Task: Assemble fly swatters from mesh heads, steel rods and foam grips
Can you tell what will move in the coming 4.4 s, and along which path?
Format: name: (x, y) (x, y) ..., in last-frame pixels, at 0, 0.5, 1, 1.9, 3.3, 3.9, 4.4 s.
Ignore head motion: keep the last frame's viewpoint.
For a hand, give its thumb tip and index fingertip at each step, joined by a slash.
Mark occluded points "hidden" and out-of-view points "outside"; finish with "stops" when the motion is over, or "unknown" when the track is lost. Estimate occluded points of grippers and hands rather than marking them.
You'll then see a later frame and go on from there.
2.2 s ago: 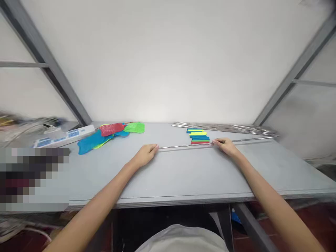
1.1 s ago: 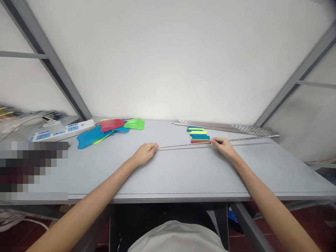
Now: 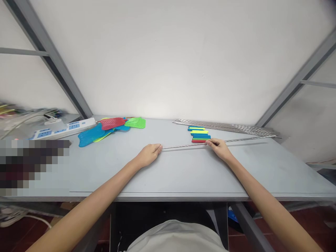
thin shiny steel rod: (211, 143) (211, 143) (218, 145) (219, 148) stops
left hand: (162, 147)/(157, 154) (163, 147)/(159, 153) (167, 149)/(163, 156) (171, 152)/(167, 157) (170, 151)/(166, 158) (176, 155)/(171, 162) (175, 152)/(170, 160)
right hand: (208, 141)/(206, 145) (209, 141)/(207, 145) (200, 148)/(198, 148) (197, 148)/(194, 151) (195, 149)/(192, 152) (192, 151)/(189, 155) (192, 150)/(188, 153)

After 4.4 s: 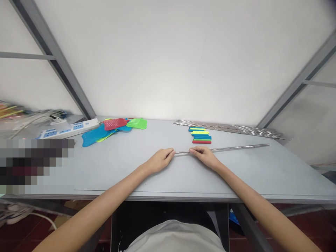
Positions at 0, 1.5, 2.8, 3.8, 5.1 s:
left hand: (175, 152)/(171, 160) (171, 150)/(171, 156) (169, 150)/(164, 156) (168, 151)/(164, 157) (173, 152)/(169, 159)
right hand: (192, 151)/(189, 154) (204, 143)/(209, 152) (203, 147)/(203, 152) (203, 147)/(202, 153) (199, 148)/(198, 154)

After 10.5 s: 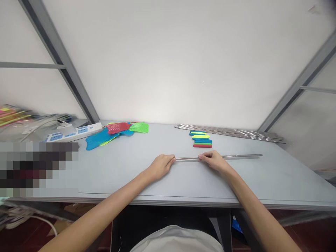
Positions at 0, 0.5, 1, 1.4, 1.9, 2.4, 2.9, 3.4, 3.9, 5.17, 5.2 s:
right hand: (200, 155)/(200, 163) (195, 157)/(194, 164) (195, 156)/(194, 163) (199, 154)/(200, 162) (206, 157)/(205, 163) stops

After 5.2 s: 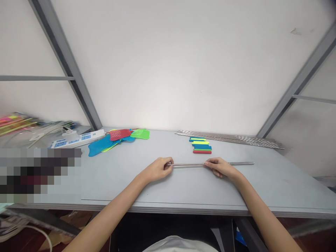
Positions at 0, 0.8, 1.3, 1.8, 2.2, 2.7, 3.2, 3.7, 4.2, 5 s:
right hand: (207, 163)/(207, 168) (207, 162)/(207, 168) (207, 162)/(207, 168) (207, 162)/(206, 168) (207, 162)/(206, 169) (207, 162)/(206, 168) (208, 160)/(207, 167) (206, 160)/(205, 167) (199, 161)/(198, 169) (196, 162)/(195, 170)

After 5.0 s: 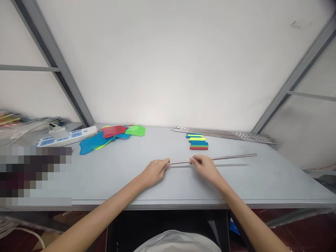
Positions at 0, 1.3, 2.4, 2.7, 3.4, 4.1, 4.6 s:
right hand: (193, 158)/(192, 166) (206, 157)/(205, 164) (205, 161)/(203, 164) (206, 160)/(203, 164) stops

